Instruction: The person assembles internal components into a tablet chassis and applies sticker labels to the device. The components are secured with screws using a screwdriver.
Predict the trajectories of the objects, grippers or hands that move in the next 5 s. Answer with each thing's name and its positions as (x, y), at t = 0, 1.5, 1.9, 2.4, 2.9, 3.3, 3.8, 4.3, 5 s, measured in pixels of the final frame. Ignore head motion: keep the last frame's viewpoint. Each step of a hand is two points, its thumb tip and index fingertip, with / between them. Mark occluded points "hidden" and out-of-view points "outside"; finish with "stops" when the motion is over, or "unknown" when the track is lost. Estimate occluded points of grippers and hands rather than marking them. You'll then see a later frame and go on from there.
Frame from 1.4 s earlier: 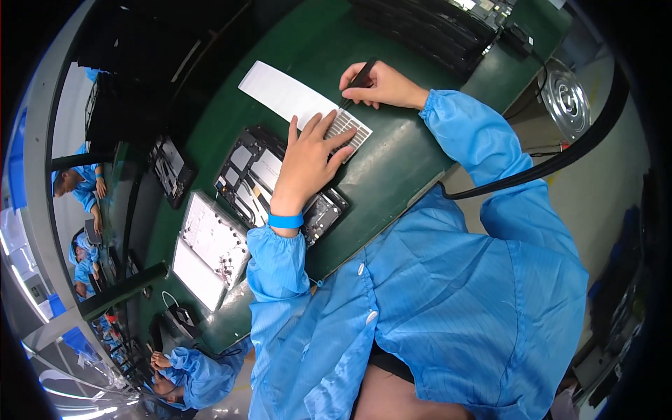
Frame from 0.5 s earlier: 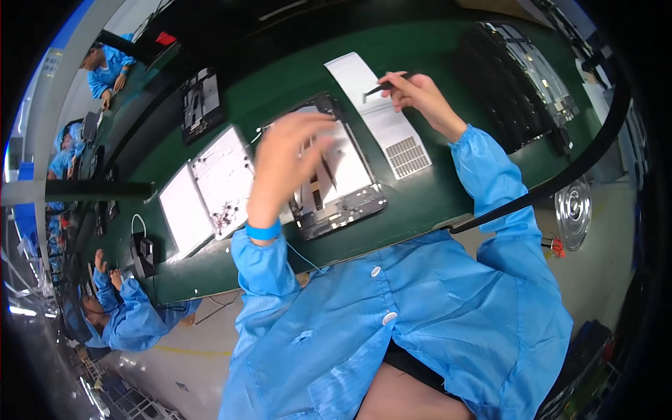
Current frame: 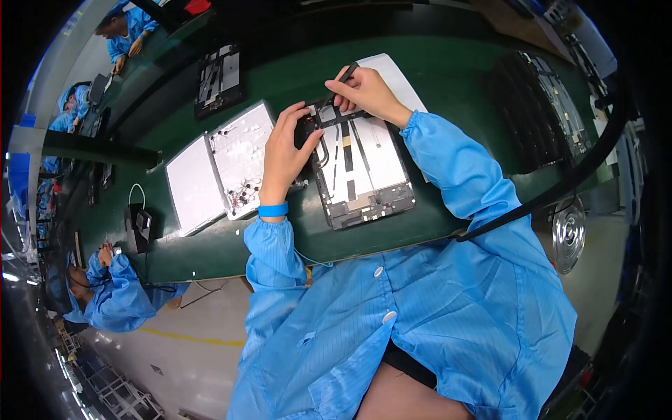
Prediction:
black tweezers: (342, 81) (464, 110) (384, 76) (374, 78) (383, 77) (361, 71) (248, 117) (268, 111) (257, 101)
small round wired component: hidden hidden hidden hidden hidden hidden (229, 129) (249, 132) (245, 127)
left hand: (321, 132)/(308, 111) (431, 185)/(433, 166) (373, 136)/(373, 129) (348, 119)/(349, 107) (361, 122)/(362, 108) (265, 128)/(266, 110) (236, 138)/(235, 130) (248, 137)/(242, 134) (244, 146)/(240, 140)
right hand: (330, 85)/(337, 89) (447, 112)/(444, 116) (373, 78)/(373, 84) (361, 82)/(365, 89) (372, 79)/(372, 76) (338, 74)/(333, 71) (244, 127)/(239, 119) (250, 126)/(250, 115) (243, 117)/(242, 107)

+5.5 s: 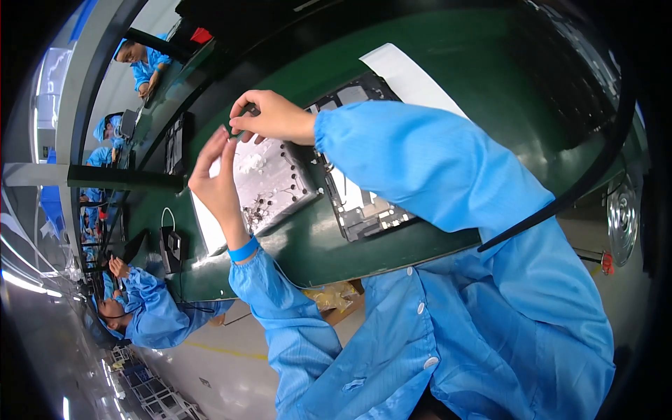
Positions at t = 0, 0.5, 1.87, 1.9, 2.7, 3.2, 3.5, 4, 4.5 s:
black tweezers: (248, 111) (389, 55) (382, 76) (383, 76) (414, 37) (432, 18) (488, 57) (481, 94) (488, 86)
open tablet chassis: (362, 163) (362, 163) (375, 164) (377, 163) (303, 48) (250, 90) stops
small round wired component: (231, 134) (358, 79) (357, 96) (357, 96) hidden hidden hidden hidden hidden
small grey sticker strip: hidden hidden hidden hidden hidden hidden hidden (465, 126) (475, 108)
left hand: (237, 138)/(232, 131) (351, 81)/(347, 76) (353, 100)/(346, 94) (347, 102)/(339, 94) (350, 150)/(312, 128) (359, 161)/(343, 131) (443, 181)/(456, 163) (455, 175)/(462, 150) (440, 149)/(451, 122)
right hand: (235, 125)/(236, 118) (362, 73)/(361, 62) (372, 92)/(372, 70) (374, 92)/(377, 70) (327, 15)/(336, 1) (418, 22)/(405, 24) (476, 54)/(458, 56) (475, 96)/(469, 102) (484, 79)/(479, 88)

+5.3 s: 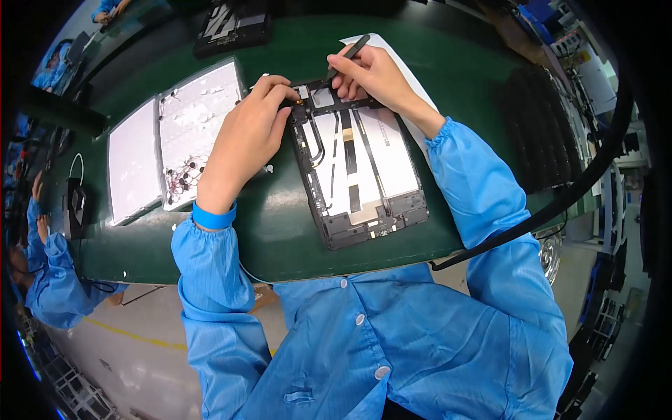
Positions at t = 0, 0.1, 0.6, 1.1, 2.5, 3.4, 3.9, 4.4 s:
black tweezers: (348, 57) (345, 58) (400, 21) (461, 124) (380, 64) (186, 82) (186, 95) (303, 29)
left hand: (287, 111)/(291, 99) (288, 112)/(293, 99) (312, 123)/(318, 106) (431, 194)/(437, 171) (351, 105)/(356, 95) (378, 145)/(357, 148) (375, 144)/(359, 143) (245, 75)/(240, 67)
right hand: (330, 60)/(334, 70) (328, 59)/(332, 70) (388, 28)/(380, 25) (456, 119)/(451, 120) (371, 62)/(370, 68) (205, 75)/(180, 92) (201, 86)/(184, 102) (268, 52)/(274, 31)

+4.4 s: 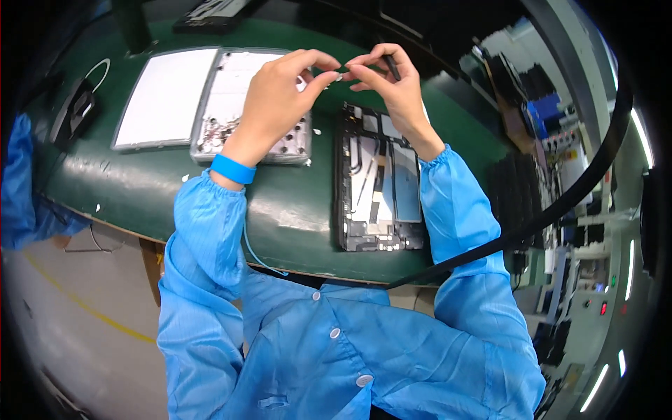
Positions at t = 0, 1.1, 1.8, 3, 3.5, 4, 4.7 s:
black tweezers: (391, 66) (371, 81) (392, 77) (422, 84) (428, 124) (443, 129) (448, 133)
small round wired component: (342, 77) (334, 95) (345, 87) (382, 84) (404, 110) (421, 132) (421, 124)
left hand: (334, 76)/(332, 67) (327, 100)/(322, 95) (325, 98)/(321, 91) (326, 80)/(327, 66) (422, 116)/(427, 106) (421, 127)/(427, 119) (420, 130)/(425, 121)
right hand: (356, 68)/(368, 55) (346, 89)/(353, 79) (364, 77)/(374, 73) (393, 80)/(407, 80) (421, 121)/(417, 118) (429, 128)/(430, 123) (429, 128)/(436, 126)

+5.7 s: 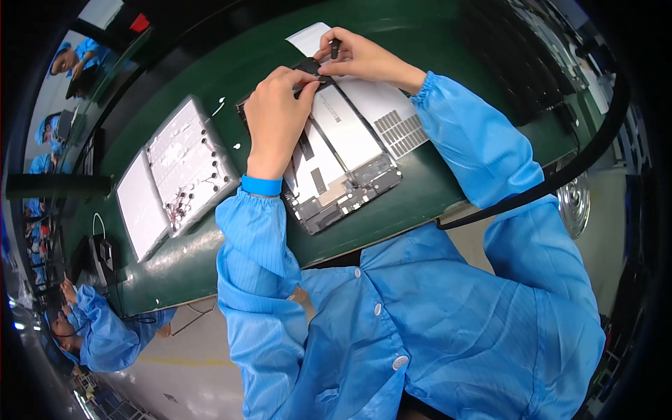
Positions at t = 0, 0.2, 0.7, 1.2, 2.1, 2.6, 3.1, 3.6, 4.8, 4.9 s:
black tweezers: (335, 48) (334, 52) (327, 54) (337, 62) hidden hidden (403, 71) hidden hidden hidden
open tablet chassis: (328, 152) (327, 156) (329, 153) (327, 159) (219, 39) (127, 108) stops
left hand: (315, 84)/(311, 83) (317, 86)/(313, 86) (314, 86)/(307, 86) (305, 86)/(293, 79) (304, 96)/(336, 97) (270, 124)/(251, 116) (295, 103)/(311, 103) (312, 109)/(329, 116) (321, 114)/(336, 120) (320, 115)/(335, 120)
right hand: (323, 70)/(322, 51) (320, 75)/(318, 54) (317, 77)/(320, 60) (328, 77)/(331, 58) (263, 6)/(268, 3) (311, 50)/(308, 43) (390, 72)/(387, 64) outside outside outside

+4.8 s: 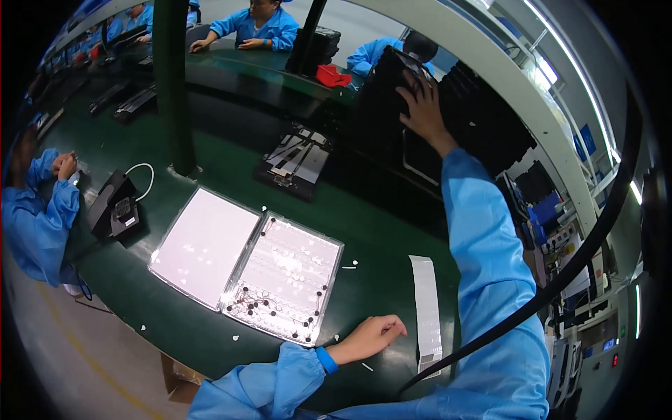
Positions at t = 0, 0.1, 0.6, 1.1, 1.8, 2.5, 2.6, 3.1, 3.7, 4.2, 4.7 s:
black tweezers: hidden hidden hidden hidden (456, 325) (470, 310) (472, 309) (457, 331) (465, 328) (444, 260) (421, 247)
stack of black tablet chassis: (397, 80) (396, 80) (419, 71) (430, 330) (329, 379) (417, 340) stops
small grey sticker strip: hidden hidden hidden hidden hidden hidden hidden hidden (449, 337) (427, 308) (392, 265)
left hand: (401, 327)/(402, 333) (400, 327)/(401, 333) (403, 323)/(404, 330) (391, 305)/(403, 309) (296, 361)/(313, 364) (397, 320)/(388, 284) (446, 348)/(448, 323) (431, 378)/(435, 360) (452, 332)/(455, 324) (380, 280)/(390, 255) (391, 291)/(399, 272)
right hand: (402, 114)/(400, 84) (402, 111)/(415, 78) (427, 105)/(450, 76) (494, 370)/(519, 372) (432, 357)/(448, 322) (468, 306)/(464, 294) (471, 305)/(464, 299) (453, 333)/(446, 334) (470, 320)/(461, 325) (455, 264)/(439, 260) (423, 248)/(413, 248)

